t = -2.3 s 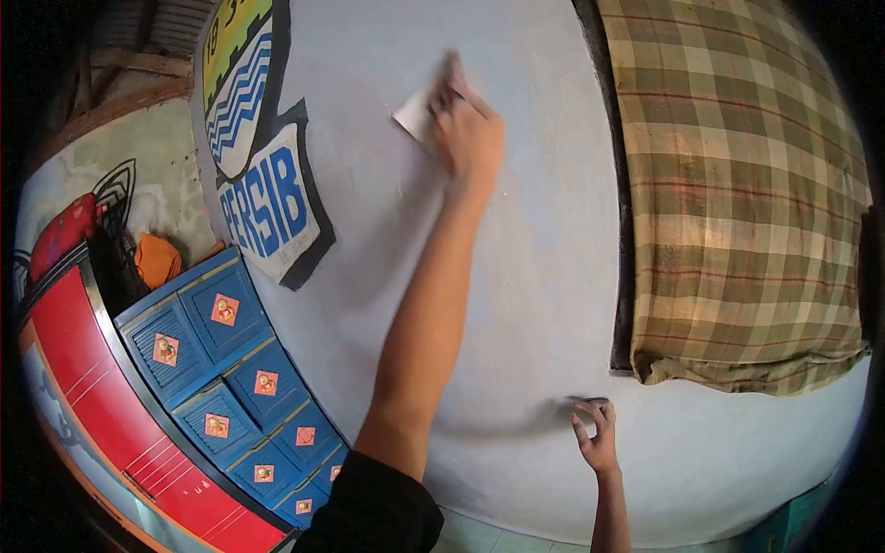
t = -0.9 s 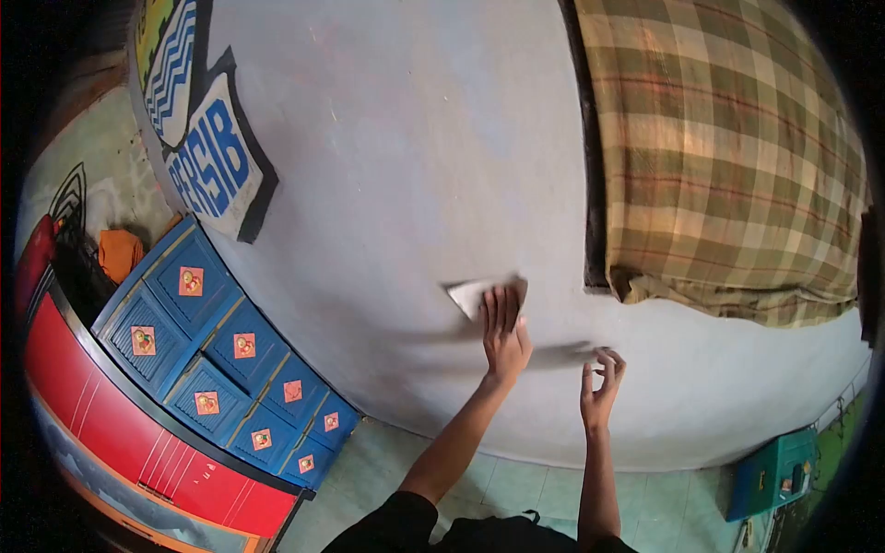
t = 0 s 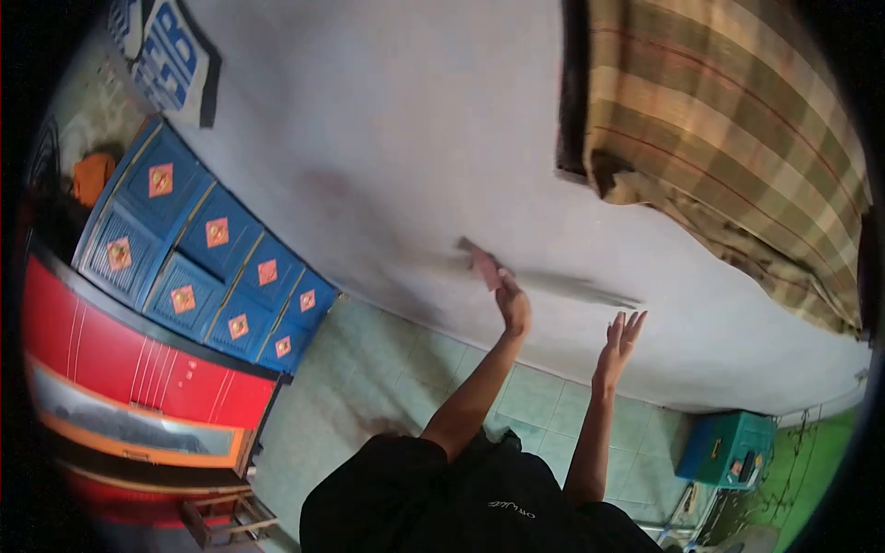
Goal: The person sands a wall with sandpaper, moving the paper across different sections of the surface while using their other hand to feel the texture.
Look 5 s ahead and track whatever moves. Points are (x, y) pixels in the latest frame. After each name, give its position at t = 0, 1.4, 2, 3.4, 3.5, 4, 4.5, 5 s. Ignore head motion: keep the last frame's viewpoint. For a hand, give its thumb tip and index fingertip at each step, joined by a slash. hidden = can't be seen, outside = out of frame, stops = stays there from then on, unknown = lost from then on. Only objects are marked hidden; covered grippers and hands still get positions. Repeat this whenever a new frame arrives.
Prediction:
reddish-brown sandpaper sheet: (484, 265) (385, 249) (339, 208) (303, 185) (349, 212) (353, 204) (358, 184) (330, 162)
left hand: (504, 268)/(483, 255) (386, 242)/(398, 237) (350, 212)/(345, 208) (322, 182)/(309, 172) (370, 213)/(355, 197) (376, 206)/(366, 189) (386, 194)/(367, 173) (345, 175)/(344, 154)
right hand: (619, 317)/(645, 308) (485, 240)/(494, 243) stops

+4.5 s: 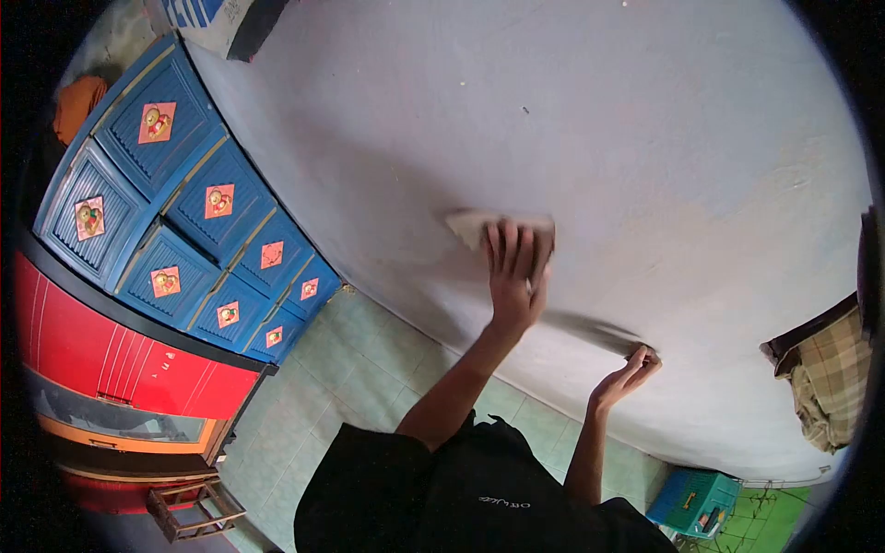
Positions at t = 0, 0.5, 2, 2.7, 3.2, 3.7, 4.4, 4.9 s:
reddish-brown sandpaper sheet: (502, 232) (490, 197) (412, 173) (356, 156) (330, 128) (345, 176) (303, 146) (320, 183)
left hand: (542, 261)/(525, 224) (514, 229)/(520, 193) (425, 209)/(425, 174) (364, 184)/(364, 158) (341, 151)/(348, 127) (354, 198)/(354, 177) (303, 150)/(309, 143) (327, 184)/(329, 174)
right hand: (644, 350)/(638, 351) (644, 351)/(637, 350) (479, 281)/(482, 275) (443, 242)/(447, 242) (437, 240)/(441, 239) (436, 244)/(439, 241) (427, 243)/(439, 234) (422, 246)/(437, 232)

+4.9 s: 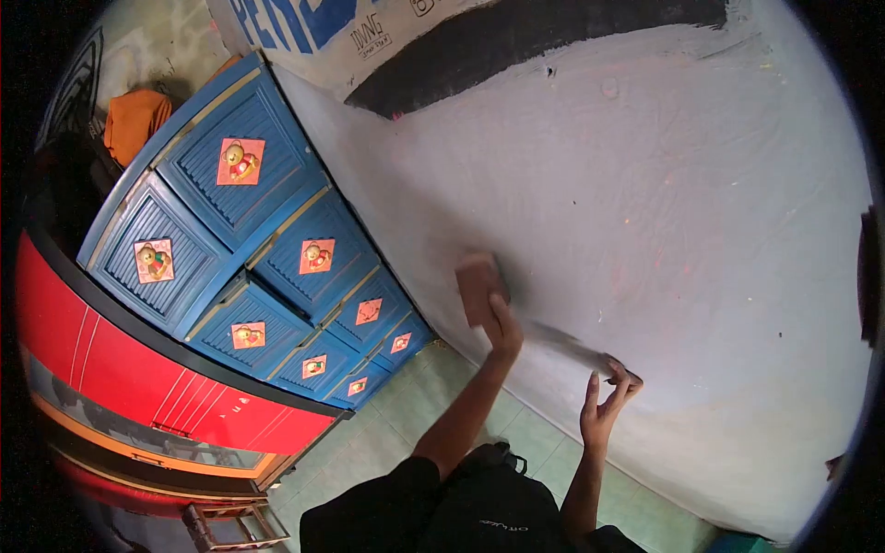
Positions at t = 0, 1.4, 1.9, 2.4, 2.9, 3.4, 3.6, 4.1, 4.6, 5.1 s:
reddish-brown sandpaper sheet: (480, 288) (501, 274) (465, 246) (429, 197) (423, 215) (443, 282) (403, 218) (431, 242) (444, 260) (434, 280)
left hand: (493, 294)/(488, 275) (521, 278)/(497, 264) (479, 258)/(466, 237) (434, 227)/(428, 209) (428, 243)/(427, 219) (441, 301)/(446, 278) (414, 238)/(412, 219) (437, 262)/(435, 234) (443, 281)/(445, 255) (437, 299)/(440, 277)
right hand: (594, 375)/(611, 361) (591, 370)/(609, 355) (598, 363)/(612, 358) (531, 316)/(565, 320) (505, 311)/(542, 307) (508, 306)/(544, 302) (507, 304)/(542, 301) (506, 305)/(541, 300) (502, 300)/(540, 299) (498, 301)/(539, 302)

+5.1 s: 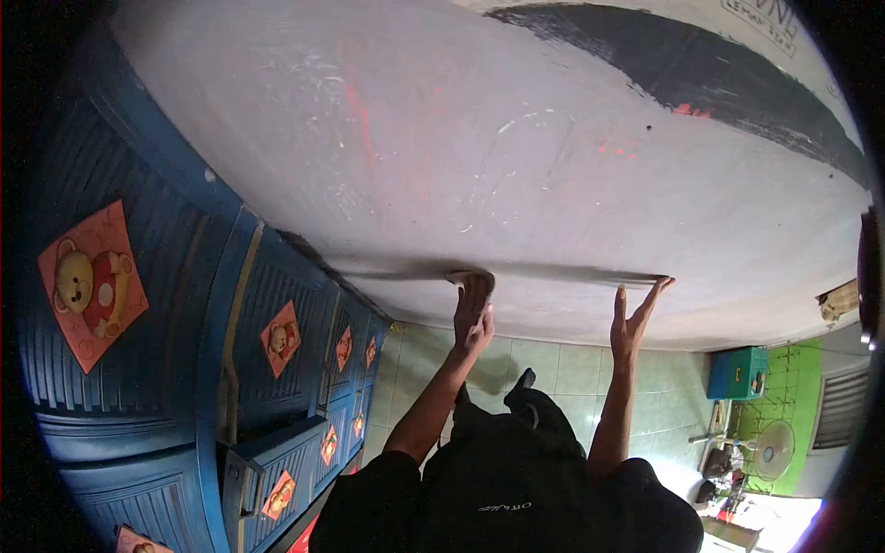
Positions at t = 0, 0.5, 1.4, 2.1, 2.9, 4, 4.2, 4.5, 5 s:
reddish-brown sandpaper sheet: (473, 285) (508, 250) (505, 262) (466, 256) (378, 241) (366, 269) (353, 264) (351, 235) (328, 164)
left hand: (489, 304)/(483, 279) (541, 268)/(527, 237) (537, 251)/(506, 245) (501, 244)/(484, 233) (405, 232)/(397, 226) (338, 246)/(353, 234) (345, 243)/(352, 229) (371, 224)/(354, 219) (364, 194)/(346, 178)
right hand: (623, 286)/(669, 274) (625, 289)/(666, 275) (605, 309)/(611, 278) (603, 310)/(607, 277) (606, 286)/(650, 264) (556, 256)/(616, 245) (565, 259)/(628, 249) stops

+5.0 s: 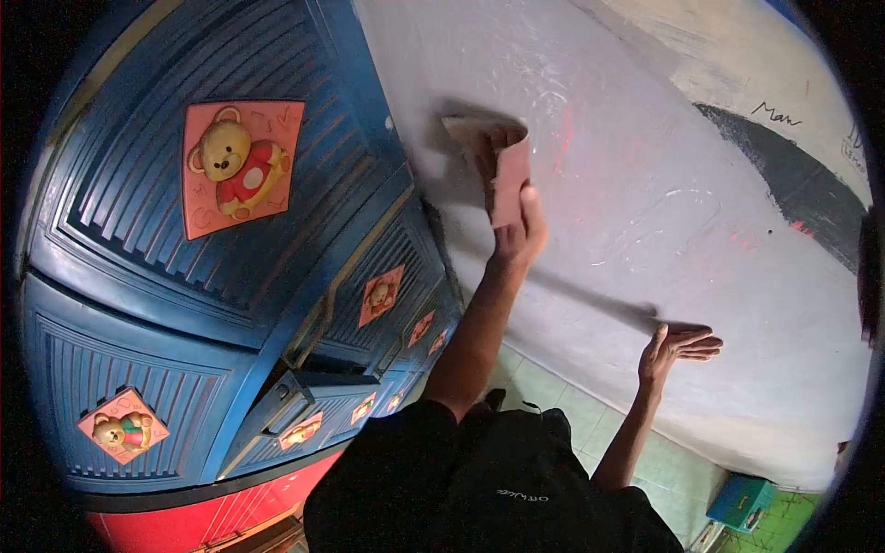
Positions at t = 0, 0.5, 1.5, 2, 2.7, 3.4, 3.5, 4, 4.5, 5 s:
reddish-brown sandpaper sheet: (498, 159) (474, 148) (599, 234) (623, 242) (607, 289) (716, 211) (720, 221) (736, 263) (723, 284) (612, 327)
left hand: (522, 198)/(510, 178) (508, 164)/(487, 128) (620, 255)/(627, 217) (647, 271)/(644, 235) (631, 302)/(615, 260) (725, 256)/(733, 213) unknown
right hand: (663, 324)/(711, 332) (650, 322)/(701, 321) (681, 372)/(693, 360) (682, 370)/(687, 356) (694, 376)/(700, 365) (686, 379)/(696, 363) (683, 376)/(693, 359) (680, 377)/(689, 360) (699, 388)/(705, 376) (701, 394)/(707, 382)

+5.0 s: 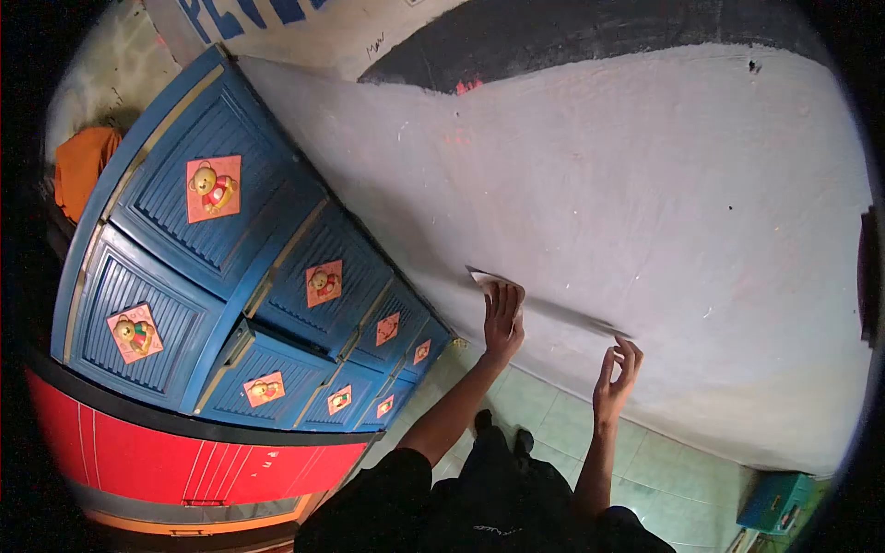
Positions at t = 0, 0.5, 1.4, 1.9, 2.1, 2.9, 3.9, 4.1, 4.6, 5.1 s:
reddish-brown sandpaper sheet: (496, 288) (445, 226) (462, 263) (453, 290) (443, 281) (435, 297) (403, 265) (400, 266) (402, 262) (393, 249)
left hand: (519, 305)/(511, 281) (471, 231)/(453, 209) (484, 278)/(476, 255) (460, 276)/(457, 271) (449, 273)/(461, 271) (434, 288)/(442, 279) (405, 253)/(412, 247) (402, 257)/(410, 253) (402, 254)/(412, 246) (406, 249)/(398, 236)
right hand: (612, 349)/(617, 335) (615, 356)/(621, 341) (613, 344)/(619, 330) (573, 310)/(580, 298) (543, 296)/(569, 290) (568, 292)/(596, 305) (564, 283)/(611, 303) (552, 281)/(602, 298) (570, 292)/(606, 300) (548, 277)/(598, 290)

